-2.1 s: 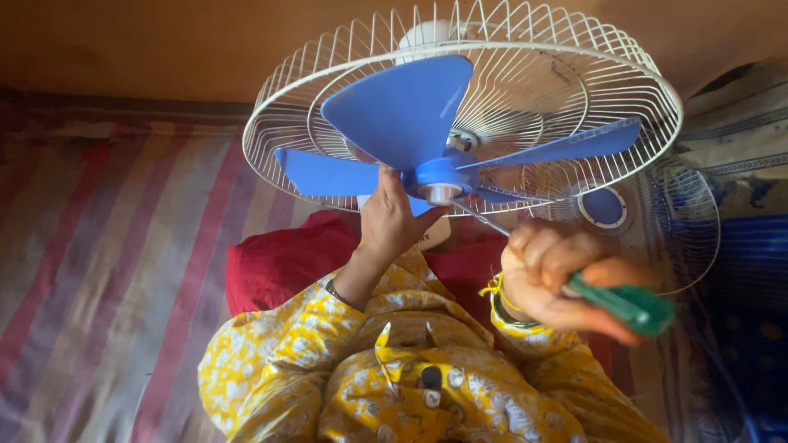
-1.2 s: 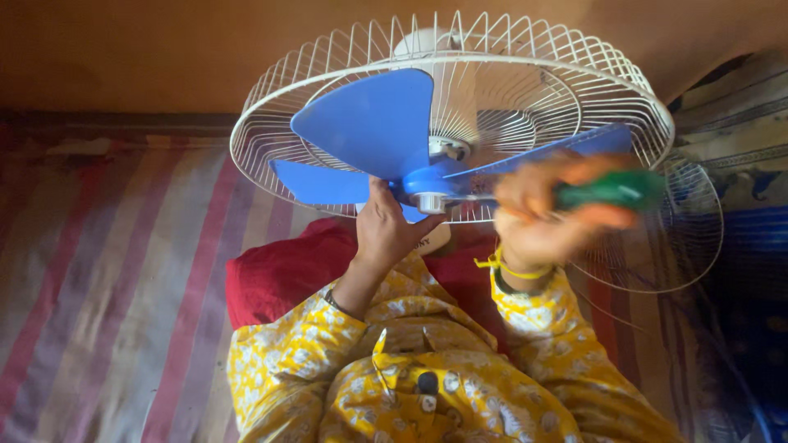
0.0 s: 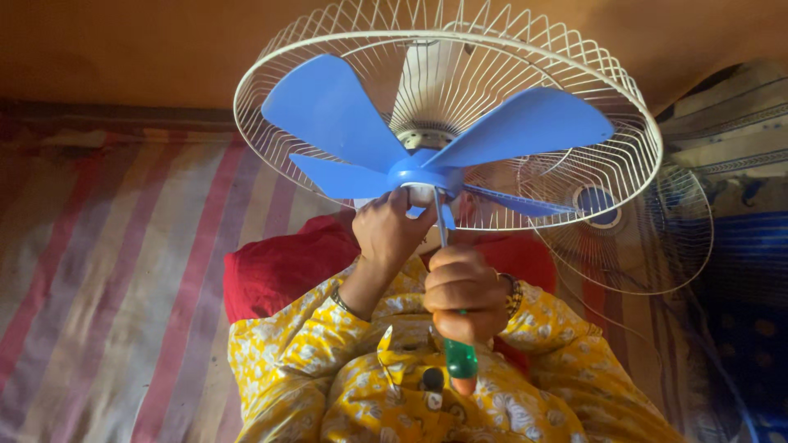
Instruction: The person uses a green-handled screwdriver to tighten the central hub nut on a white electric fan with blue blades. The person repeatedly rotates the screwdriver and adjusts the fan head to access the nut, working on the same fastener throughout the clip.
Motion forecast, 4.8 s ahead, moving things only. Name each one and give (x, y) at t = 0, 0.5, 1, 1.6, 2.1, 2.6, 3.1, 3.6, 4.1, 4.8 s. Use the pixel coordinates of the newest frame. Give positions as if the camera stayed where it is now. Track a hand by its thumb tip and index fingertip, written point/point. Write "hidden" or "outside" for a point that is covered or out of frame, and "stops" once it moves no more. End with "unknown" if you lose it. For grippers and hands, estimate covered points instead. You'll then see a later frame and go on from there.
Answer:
green-handled screwdriver: (453, 308) (456, 301) (459, 309) (512, 237) (543, 249) (605, 269) (542, 142) (490, 158) (463, 226) (528, 195)
white electric fan with blue blades: (436, 138) (434, 137) (436, 137) (436, 139) (439, 141) (436, 144) (437, 142) (453, 145) (461, 149) (472, 148)
left hand: (435, 199)/(407, 203) (433, 199)/(410, 204) (436, 203)/(408, 205) (440, 203)/(407, 214) (435, 200)/(405, 214) (430, 201)/(403, 212) (435, 204)/(412, 218) (452, 220)/(440, 230) (439, 225)/(440, 215) (437, 218)/(428, 180)
right hand: (468, 401)/(442, 318) (465, 392)/(444, 313) (460, 393)/(448, 322) (603, 316)/(529, 253) (624, 312)/(544, 243) (690, 332)/(615, 250) (602, 176)/(539, 132) (485, 167)/(509, 143) (446, 262)/(473, 242) (546, 219)/(589, 197)

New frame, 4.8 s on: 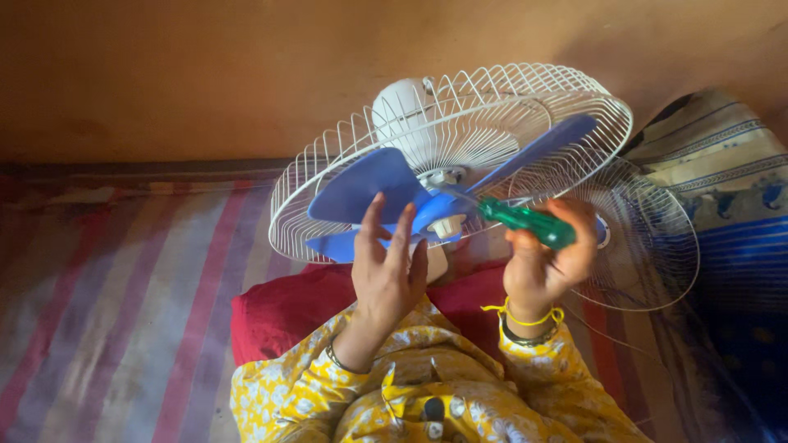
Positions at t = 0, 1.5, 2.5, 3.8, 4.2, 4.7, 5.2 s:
green-handled screwdriver: (499, 213) (483, 244) (472, 284) (468, 248) (489, 244) (441, 260) (460, 263)
white electric fan with blue blades: (446, 174) (432, 161) (412, 168) stops
left hand: (420, 242)/(407, 207) (391, 222)/(390, 186) (403, 244)/(374, 213) (398, 247)/(392, 223) (400, 252)/(392, 226) (394, 254)/(389, 234) (401, 264)/(391, 230)
right hand: (517, 234)/(553, 211) (494, 257)/(523, 238) (477, 326)/(518, 312) (461, 252)/(475, 242) (467, 251)/(484, 244) (437, 266)/(446, 254) (452, 273)/(465, 260)

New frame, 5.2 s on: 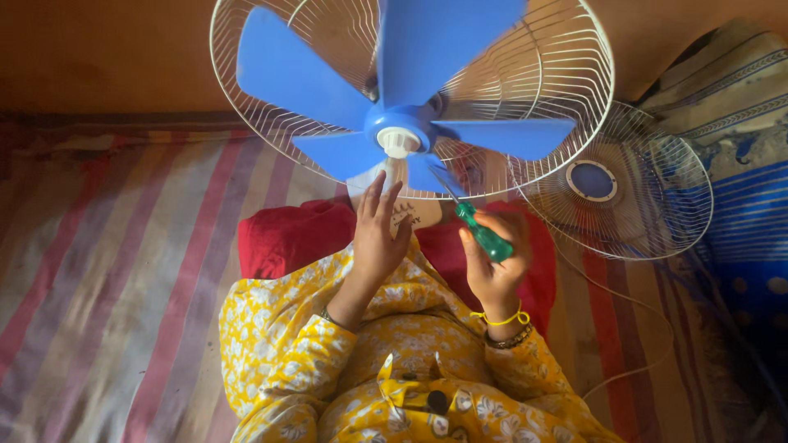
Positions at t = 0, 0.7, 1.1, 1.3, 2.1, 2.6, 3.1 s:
green-handled screwdriver: (472, 219) (441, 224) (443, 228) (435, 219) (407, 218) (408, 219) (413, 228)
left hand: (407, 220)/(398, 183) (434, 234)/(433, 203) (430, 234)/(436, 208) (424, 222)/(429, 202) (389, 220)/(395, 215) (398, 216)/(402, 210) (408, 216)/(410, 209)
right hand: (462, 230)/(478, 216) (441, 233)/(452, 217) (438, 233)/(448, 216) (436, 228)/(447, 213) (424, 214)/(431, 202) (431, 224)/(431, 209) (427, 227)/(426, 217)

